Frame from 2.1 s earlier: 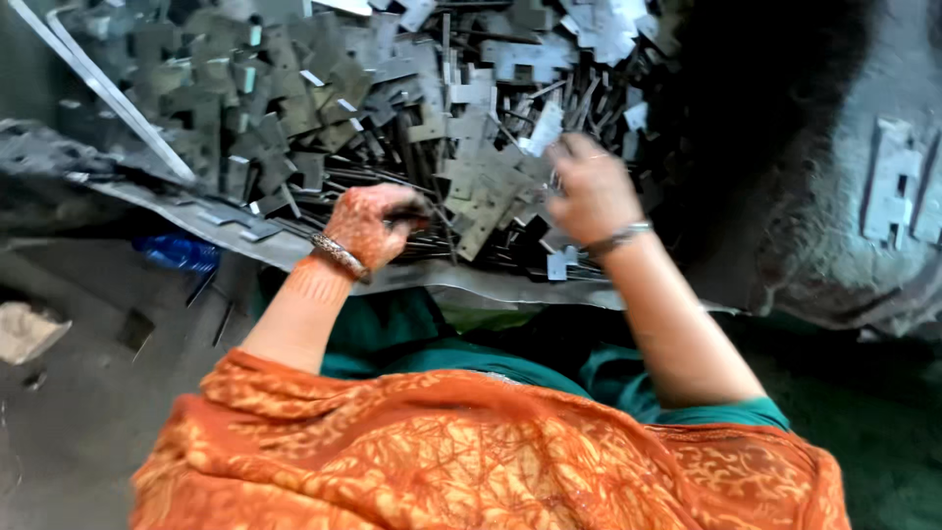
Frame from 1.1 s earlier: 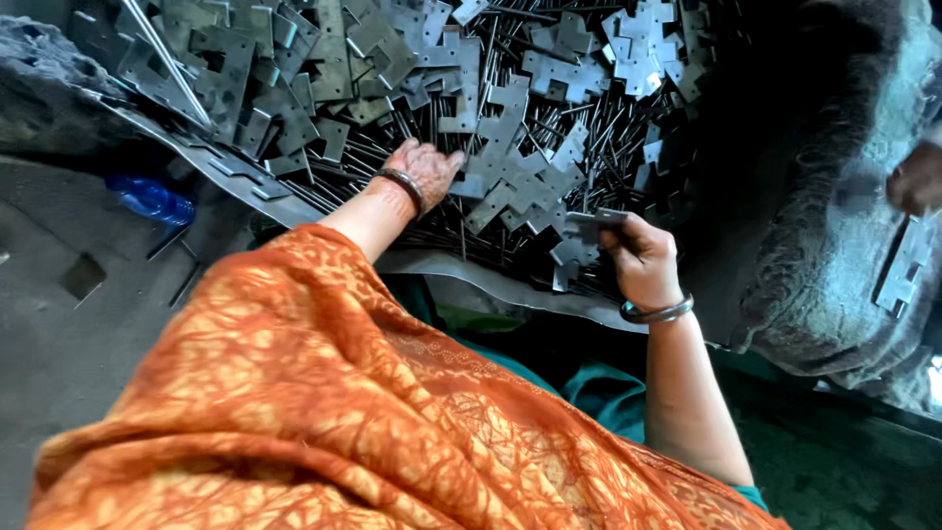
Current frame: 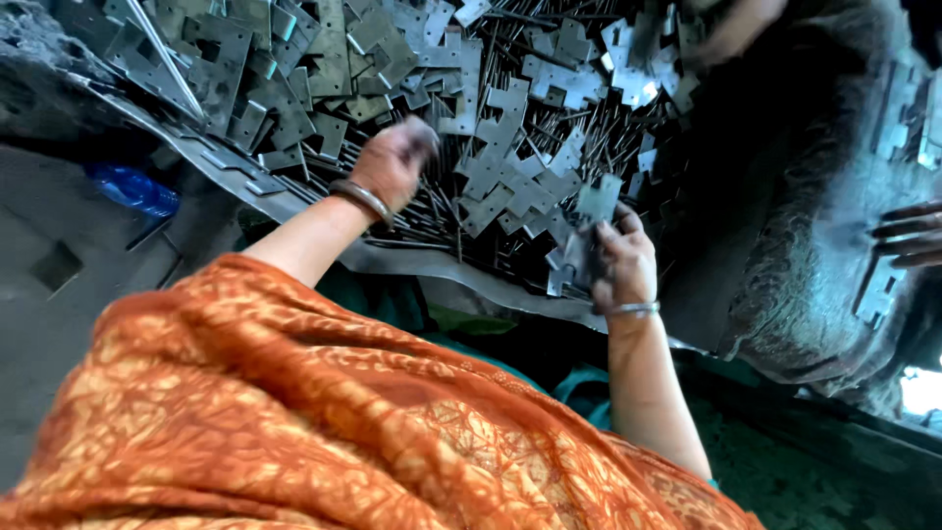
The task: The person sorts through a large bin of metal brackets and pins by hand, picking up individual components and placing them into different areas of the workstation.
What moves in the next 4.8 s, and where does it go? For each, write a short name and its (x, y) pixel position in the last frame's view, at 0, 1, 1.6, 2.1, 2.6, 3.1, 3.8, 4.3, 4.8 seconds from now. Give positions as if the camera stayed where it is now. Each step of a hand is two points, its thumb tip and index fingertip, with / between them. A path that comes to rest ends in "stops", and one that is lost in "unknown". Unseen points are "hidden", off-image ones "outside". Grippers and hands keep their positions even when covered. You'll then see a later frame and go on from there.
hinge leaf with bent tabs: (417, 140) (921, 236) (851, 265) (851, 265) (851, 265) (851, 265) (851, 265) (851, 265) hidden
flat notched hinge leaf: (592, 221) (924, 240) (859, 269) (859, 269) (859, 269) (859, 269) (859, 269) (859, 269) hidden
hinge leaf with bent tabs: hidden hidden (415, 140) (396, 105) (407, 172) (440, 201) outside (871, 258) (871, 258)
flat notched hinge leaf: hidden hidden (530, 192) (520, 190) (544, 239) (518, 184) outside (878, 261) (878, 261)
left hand: (423, 156)/(434, 148) (301, 171)/(282, 154) (419, 161)/(414, 144) (399, 118)/(411, 111) (405, 164)/(420, 163) (446, 173)/(468, 171) (363, 145)/(327, 101) (369, 145)/(366, 133) (285, 46)/(316, 28)
right hand: (596, 226)/(602, 200) (884, 253)/outside (517, 225)/(517, 194) (528, 236)/(501, 215) (581, 244)/(573, 211) (520, 220)/(531, 168) outside (781, 215)/(795, 189) (532, 228)/(512, 201)

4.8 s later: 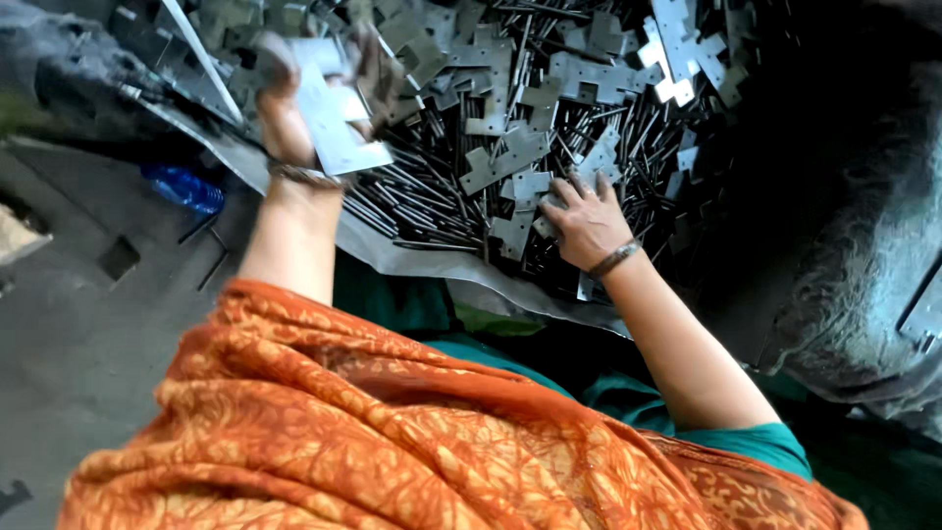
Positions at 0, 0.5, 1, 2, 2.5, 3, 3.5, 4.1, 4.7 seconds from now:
hinge leaf with bent tabs: (336, 106) (390, 159) (403, 105) outside outside outside outside outside hidden
flat notched hinge leaf: (559, 206) (615, 226) (596, 201) outside outside outside outside outside hidden
hinge leaf with bent tabs: hidden hidden hidden hidden hidden (455, 96) (544, 187) (542, 184) outside
flat notched hinge leaf: hidden hidden hidden hidden (626, 201) (588, 201) (771, 220) (572, 217) outside
left hand: (325, 60)/(354, 42) (410, 163)/(414, 161) (437, 131)/(427, 113) (499, 140)/(498, 92) (476, 133)/(489, 124) (489, 129)/(489, 109) (508, 186)/(527, 175) (550, 188)/(552, 180) (421, 110)/(426, 71)
right hand: (561, 230)/(541, 203) (660, 214)/(654, 207) (600, 206)/(598, 174) (939, 239)/outside (601, 223)/(623, 185) (584, 214)/(596, 193) (782, 190)/(750, 187) (577, 232)/(571, 189) outside

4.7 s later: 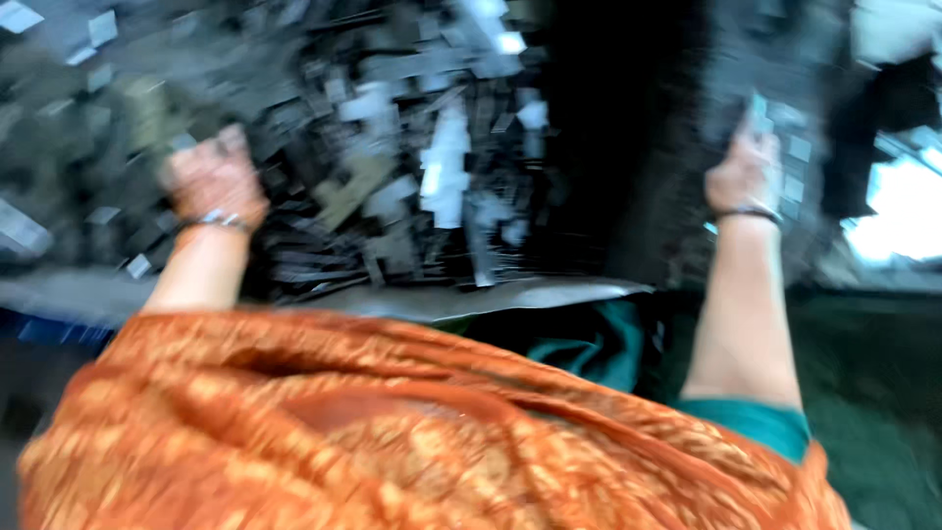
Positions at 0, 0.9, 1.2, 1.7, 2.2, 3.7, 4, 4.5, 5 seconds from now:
hinge leaf with bent tabs: (757, 125) (656, 171) (656, 171) (656, 171) (656, 171) (656, 171) hidden hidden hidden
flat notched hinge leaf: (761, 128) (662, 171) (662, 171) (662, 171) (662, 171) (662, 171) hidden hidden hidden
hinge leaf with bent tabs: hidden (164, 186) (222, 115) (272, 143) (331, 228) (762, 158) stops
flat notched hinge leaf: hidden (350, 204) (390, 216) (484, 212) (428, 185) (770, 159) stops
hinge leaf with bent tabs: hidden hidden hidden hidden hidden (181, 162) (292, 225) (267, 220) (322, 226)
flat notched hinge leaf: hidden hidden hidden hidden hidden (425, 199) (471, 168) (513, 190) (510, 191)
left hand: (246, 179)/(232, 141) (84, 161)/(102, 151) (246, 133)/(243, 124) (268, 166)/(263, 155) (305, 202)/(321, 190) (255, 192)/(255, 169) (308, 226)/(313, 223) (289, 232)/(303, 217) (327, 224)/(338, 207)
right hand: (734, 154)/(751, 109) (366, 202)/(345, 165) (400, 224)/(395, 213) (505, 222)/(502, 206) (420, 231)/(411, 188) (451, 189)/(434, 186) (491, 166)/(493, 155) (540, 147)/(532, 153) (523, 163)/(515, 173)

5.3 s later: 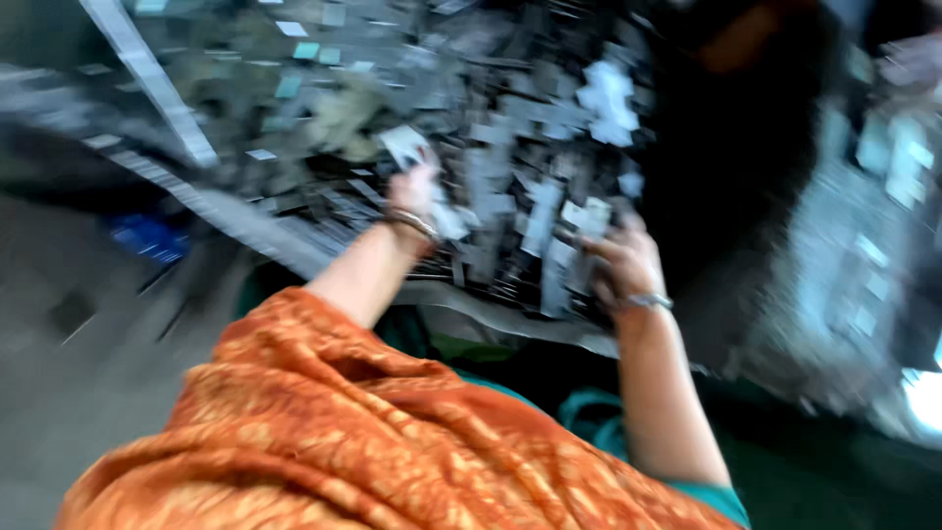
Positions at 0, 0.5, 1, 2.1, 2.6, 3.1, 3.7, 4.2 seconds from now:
hinge leaf with bent tabs: (424, 180) (496, 224) (927, 240) (867, 269) (867, 269) hidden hidden hidden
flat notched hinge leaf: (592, 228) (518, 222) (930, 246) (874, 273) (874, 273) hidden hidden hidden
hinge leaf with bent tabs: hidden hidden hidden (443, 166) (450, 224) (458, 216) (689, 223) hidden
flat notched hinge leaf: hidden hidden hidden (562, 267) (564, 259) (597, 248) (700, 225) hidden
left hand: (444, 169)/(450, 171) (488, 223)/(491, 210) (349, 217)/(302, 190) (375, 198)/(389, 166) (445, 225)/(459, 220) (464, 201)/(472, 195) (412, 206)/(390, 186) (382, 212)/(372, 193)
right hand: (594, 237)/(609, 210) (534, 255)/(526, 217) (889, 271)/(938, 232) (557, 283)/(556, 262) (566, 284)/(564, 262) (583, 266)/(594, 233) (684, 259)/(683, 225) (802, 230)/(824, 207)

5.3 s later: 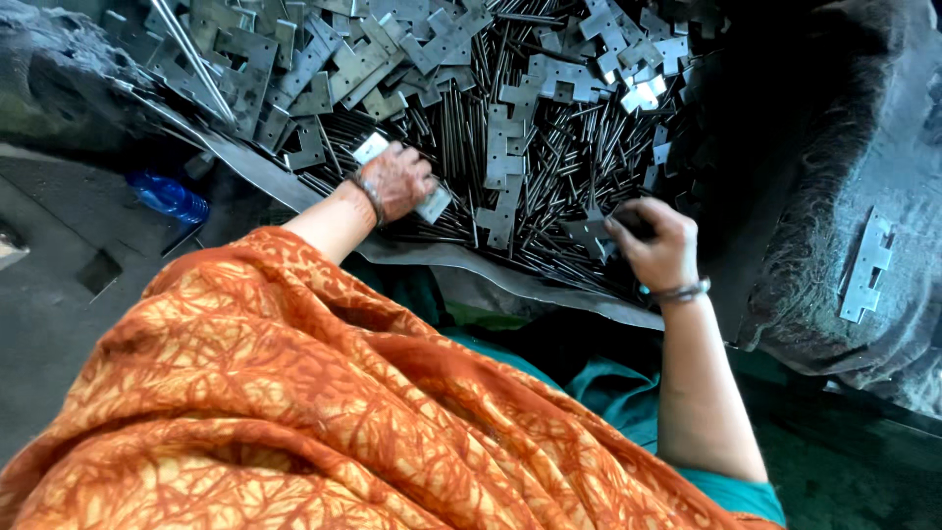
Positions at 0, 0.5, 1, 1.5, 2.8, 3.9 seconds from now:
bent metal wire rake: (191, 59) (191, 59) (191, 59) (191, 59) outside (518, 113)
hinge leaf with bent tabs: (402, 177) (379, 152) (502, 197) (902, 275) hidden hidden
flat notched hinge leaf: (596, 233) (588, 249) (526, 221) (908, 279) hidden hidden
left hand: (416, 188)/(419, 185) (407, 141)/(414, 140) (523, 212)/(527, 202) (373, 176)/(351, 129) (335, 59)/(260, 10) (461, 166)/(470, 144)
right hand: (607, 224)/(617, 210) (604, 260)/(601, 234) (533, 244)/(536, 205) (882, 272)/(919, 238) (632, 229)/(638, 222) (553, 156)/(554, 115)

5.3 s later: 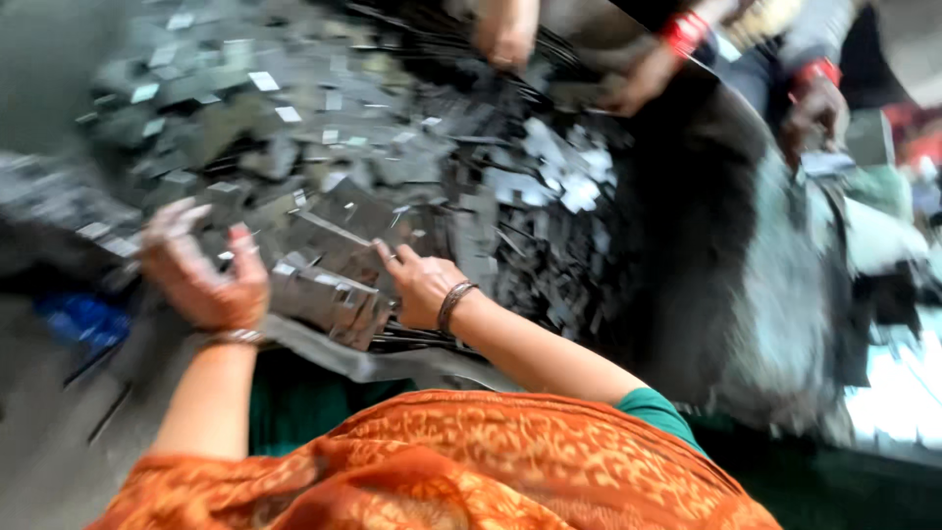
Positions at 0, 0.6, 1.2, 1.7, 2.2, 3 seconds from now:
bent metal wire rake: (341, 243) (704, 191) (697, 172) (699, 258) (681, 278) (641, 332)
left hand: (237, 229)/(206, 215) (268, 259)/(242, 241) (248, 263)/(237, 244) (257, 253)/(256, 232) (290, 249)/(281, 234) (322, 247)/(317, 237)
right hand: (407, 305)/(378, 233) (651, 223)/(678, 223) (665, 211)/(708, 196) (663, 286)/(678, 285) (621, 331)/(665, 296) (614, 378)/(642, 353)

